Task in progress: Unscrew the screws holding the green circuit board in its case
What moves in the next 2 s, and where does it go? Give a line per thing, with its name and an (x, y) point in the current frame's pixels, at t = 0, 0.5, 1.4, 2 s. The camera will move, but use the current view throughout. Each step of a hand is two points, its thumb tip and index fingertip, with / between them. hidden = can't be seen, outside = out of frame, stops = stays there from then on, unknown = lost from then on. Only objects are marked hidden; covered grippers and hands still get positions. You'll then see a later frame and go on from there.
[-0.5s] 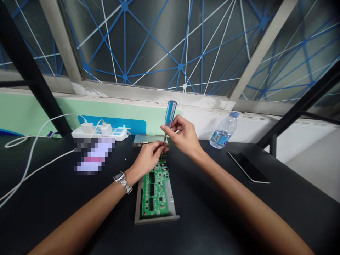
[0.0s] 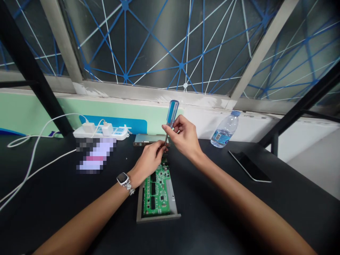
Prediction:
blue-handled screwdriver: (168, 130) (169, 130) (193, 184) (189, 181)
metal case with green circuit board: (158, 188) (158, 188) (156, 176) (155, 176)
left hand: (165, 147)/(169, 148) (166, 148)/(169, 145) (145, 162)/(137, 170) (143, 163)/(138, 168)
right hand: (165, 126)/(175, 130) (164, 127)/(174, 129) (182, 164)/(189, 167) (153, 146)/(153, 142)

